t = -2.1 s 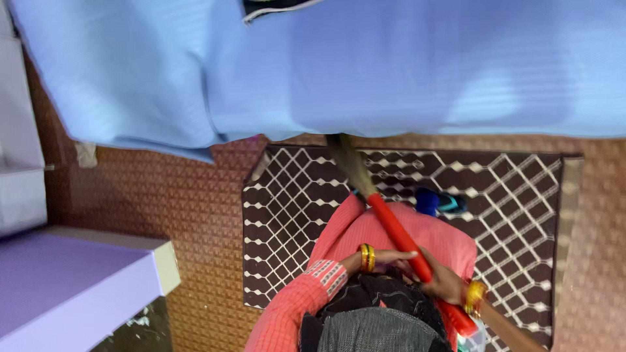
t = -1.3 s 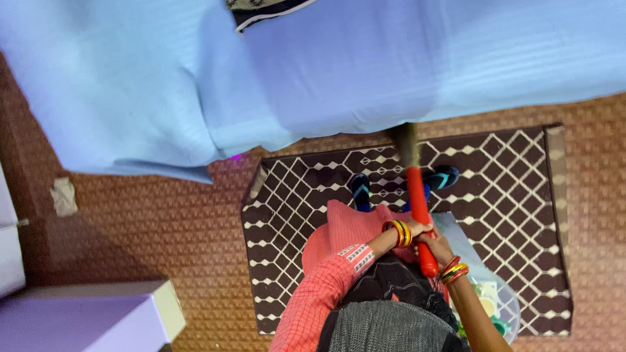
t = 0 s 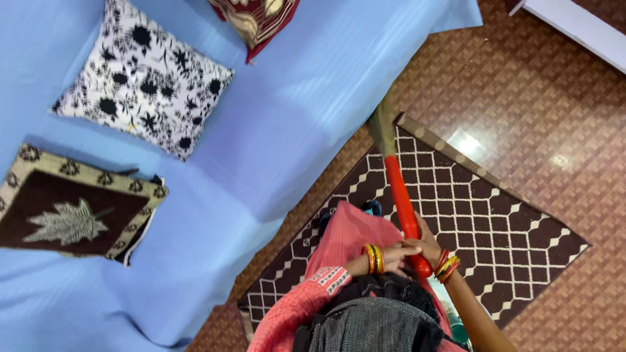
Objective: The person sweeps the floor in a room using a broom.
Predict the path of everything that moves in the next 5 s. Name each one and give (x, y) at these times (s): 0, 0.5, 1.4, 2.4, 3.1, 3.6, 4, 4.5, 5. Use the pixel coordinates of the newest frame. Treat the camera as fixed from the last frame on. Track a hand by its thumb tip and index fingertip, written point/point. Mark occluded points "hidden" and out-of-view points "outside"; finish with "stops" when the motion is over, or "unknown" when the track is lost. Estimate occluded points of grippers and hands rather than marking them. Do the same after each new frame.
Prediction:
grass broom with red handle: (393, 169) (445, 145) (491, 141) (563, 68) outside outside outside outside outside
left hand: (420, 246)/(421, 245) (439, 208)/(437, 204) (457, 176)/(452, 179) (543, 108)/(526, 115) (536, 17)/(511, 32) outside outside outside outside
right hand: (403, 240)/(414, 210) (427, 190)/(437, 179) (458, 158)/(468, 160) (534, 88)/(528, 95) (523, 16)/(522, 12) outside outside outside outside

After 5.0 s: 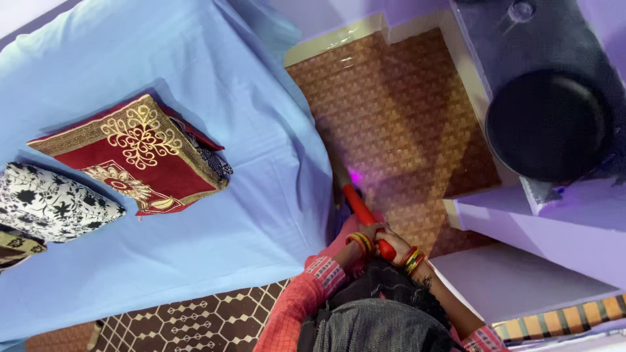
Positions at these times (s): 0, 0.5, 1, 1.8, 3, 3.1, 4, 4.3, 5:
grass broom with red handle: (350, 193) (395, 134) (324, 75) (395, 63) (401, 1) (400, 2) (454, 92) (444, 114) (394, 124)
left hand: (389, 221)/(388, 225) (410, 183)/(399, 178) (355, 94)/(344, 100) (390, 108)/(387, 102) (375, 47)/(371, 50) (380, 46)/(374, 49) (398, 101)/(417, 95) (403, 123)/(415, 117) (333, 113)/(360, 114)
right hand: (374, 233)/(371, 224) (395, 194)/(401, 181) (345, 107)/(348, 100) (375, 115)/(379, 110) (368, 38)/(370, 39) (373, 38)/(372, 39) (392, 89)/(390, 87) (405, 108)/(404, 103) (334, 94)/(332, 91)

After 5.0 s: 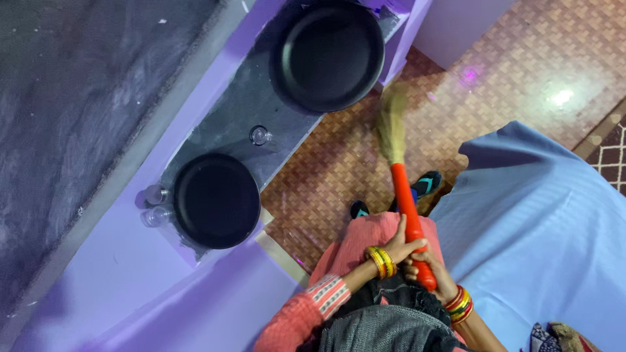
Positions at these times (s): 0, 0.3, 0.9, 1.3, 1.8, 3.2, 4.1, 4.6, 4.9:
grass broom with red handle: (400, 176) (374, 189) (490, 149) (480, 174) (559, 125) (570, 91) (600, 97) (616, 113) outside
left hand: (425, 241)/(401, 213) (412, 232)/(383, 217) (497, 210)/(469, 189) (528, 228)/(518, 236) (577, 194)/(568, 194) (594, 151)/(574, 158) (609, 154)/(589, 162) outside outside
right hand: (417, 253)/(412, 255) (408, 245)/(405, 243) (492, 220)/(501, 202) (518, 239)/(509, 223) (572, 198)/(571, 184) (604, 138)/(589, 135) (600, 153)/(594, 146) outside outside

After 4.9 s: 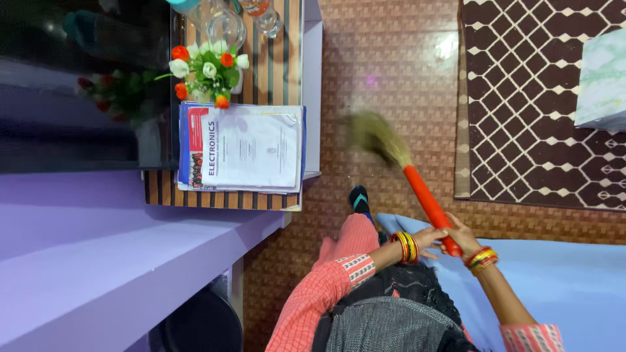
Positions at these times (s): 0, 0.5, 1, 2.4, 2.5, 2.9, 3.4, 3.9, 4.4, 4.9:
grass broom with red handle: (414, 176) (382, 162) (400, 82) (327, 76) (322, 61) (313, 51) (390, 71) (397, 111) (375, 98) (365, 65)
left hand: (450, 232)/(452, 232) (440, 185)/(448, 198) (440, 117)/(443, 120) (349, 111)/(354, 121) (345, 109)/(351, 117) (336, 85)/(338, 85) (443, 96)/(449, 102) (463, 106)/(458, 111) (444, 106)/(415, 121) (421, 79)/(394, 88)
right hand: (440, 229)/(443, 210) (442, 209)/(433, 192) (445, 120)/(437, 115) (352, 114)/(348, 104) (349, 104)/(345, 93) (334, 72)/(330, 71) (479, 95)/(455, 83) (480, 117)/(454, 108) (449, 107)/(434, 102) (428, 93)/(418, 88)

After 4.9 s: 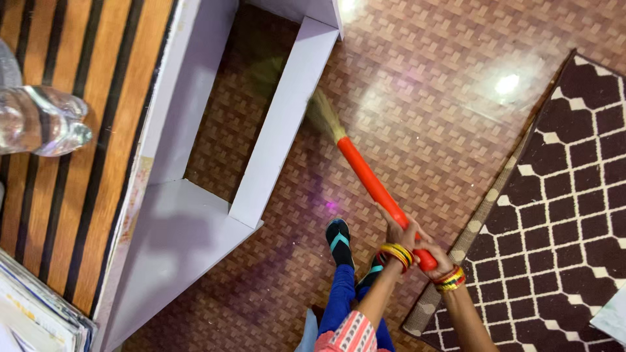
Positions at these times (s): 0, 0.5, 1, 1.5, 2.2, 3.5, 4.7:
grass broom with red handle: (348, 149) (372, 168) (508, 238) (466, 346) outside outside outside
left hand: (414, 224)/(373, 207) (406, 272)/(373, 232) outside/(462, 329) outside outside outside outside
right hand: (414, 245)/(408, 220) (402, 291)/(402, 271) outside outside outside outside outside

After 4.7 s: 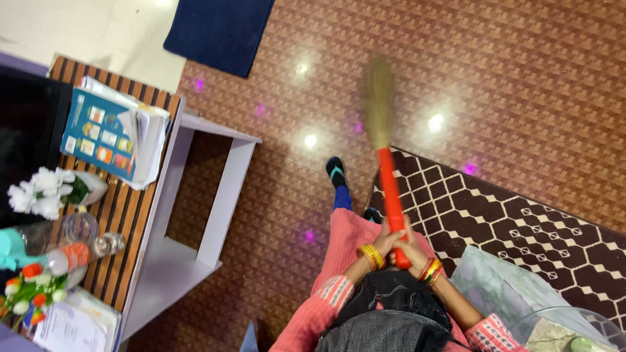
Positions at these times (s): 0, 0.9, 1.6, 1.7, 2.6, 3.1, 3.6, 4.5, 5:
grass broom with red handle: (385, 159) (352, 73) (313, 62) (318, 47) (202, 43) (190, 15) (254, 6) outside outside
left hand: (405, 226)/(398, 209) (366, 128)/(363, 122) (335, 100)/(337, 105) (337, 88)/(339, 92) (234, 37)/(239, 45) (227, 21)/(227, 30) (303, 8)/(307, 22) outside outside
right hand: (393, 241)/(405, 215) (356, 139)/(362, 123) (324, 105)/(324, 100) (324, 96)/(326, 86) (232, 42)/(232, 43) (226, 29)/(225, 27) (289, 6)/(289, 11) outside outside

